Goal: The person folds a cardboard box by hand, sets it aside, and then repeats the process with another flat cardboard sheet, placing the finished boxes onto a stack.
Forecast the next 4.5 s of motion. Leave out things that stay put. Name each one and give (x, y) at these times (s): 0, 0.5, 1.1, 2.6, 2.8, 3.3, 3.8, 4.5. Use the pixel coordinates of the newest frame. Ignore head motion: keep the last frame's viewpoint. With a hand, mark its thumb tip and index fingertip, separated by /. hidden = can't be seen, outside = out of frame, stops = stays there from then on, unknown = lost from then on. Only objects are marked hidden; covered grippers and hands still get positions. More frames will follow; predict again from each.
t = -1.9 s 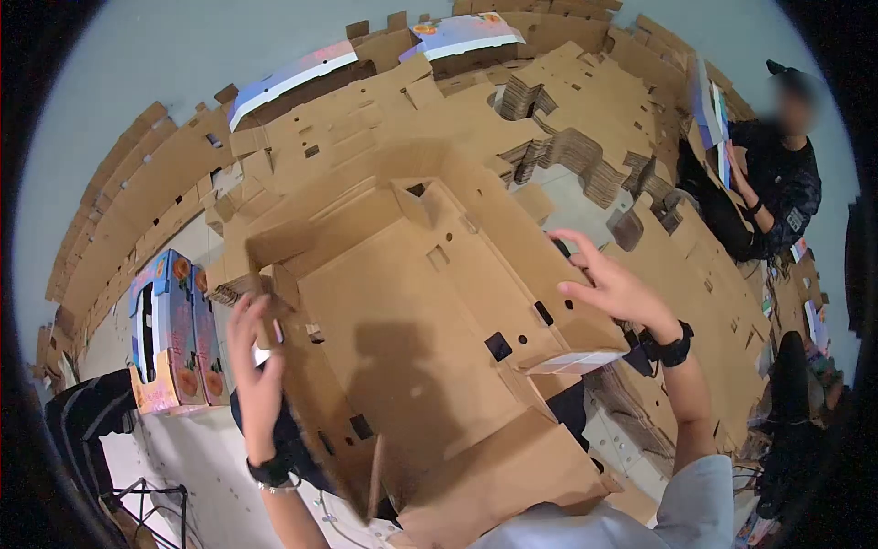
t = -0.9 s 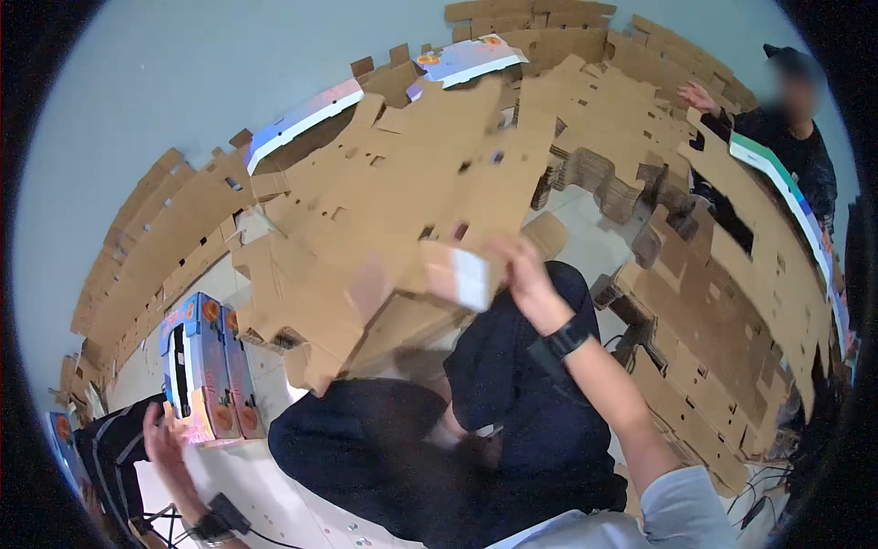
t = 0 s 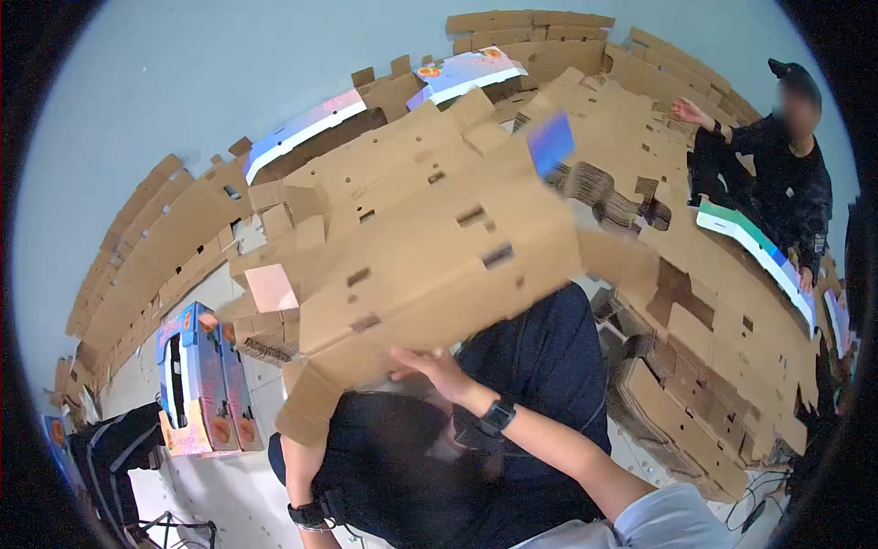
brown die-cut cardboard box blank: (405, 233) (418, 245) (437, 253) (402, 114) (399, 146) (392, 203) (400, 216) (392, 217)
left hand: (318, 419)/(312, 410) (273, 399)/(284, 380) (311, 382)/(322, 372) (221, 308)/(224, 293) (242, 292)/(245, 277) (269, 329)/(264, 313) (355, 379)/(326, 343) (346, 394)/(325, 349)
right hand: (392, 357)/(383, 347) (404, 367)/(385, 366) (584, 292)/(572, 286) (603, 80)/(582, 45) (500, 179)/(503, 167) (495, 256)/(494, 254) (484, 327)/(469, 339) (560, 241)/(554, 255)

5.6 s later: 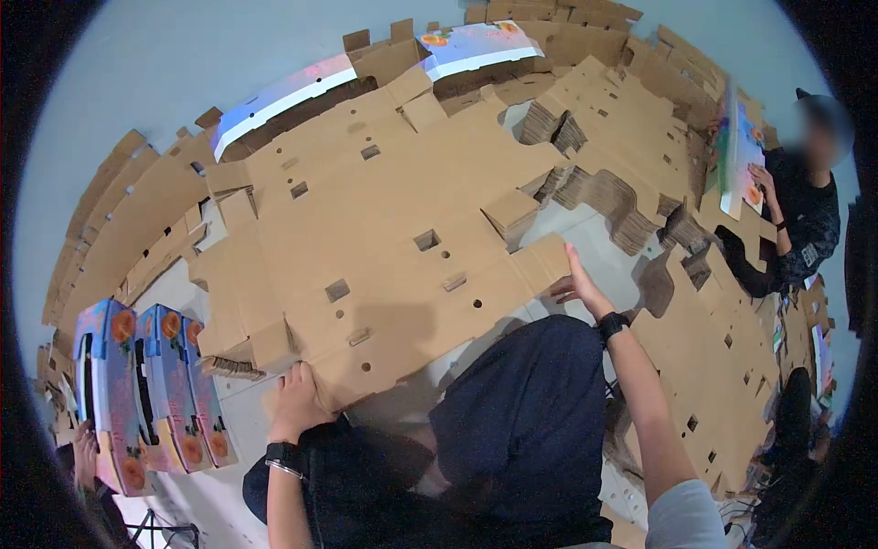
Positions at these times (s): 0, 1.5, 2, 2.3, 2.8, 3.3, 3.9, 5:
left hand: (332, 416)/(307, 371) (332, 413)/(306, 366) (331, 411)/(306, 369) (319, 400)/(306, 373) (328, 407)/(306, 371) (331, 409)/(307, 372) (337, 410)/(308, 370) (339, 412)/(307, 367)
right hand: (572, 244)/(551, 258) (496, 327)/(489, 311) (494, 326)/(488, 310) (488, 336)/(489, 313) (398, 395)/(391, 390) (384, 415)/(380, 413) (390, 392)/(389, 395) (500, 352)/(501, 345)

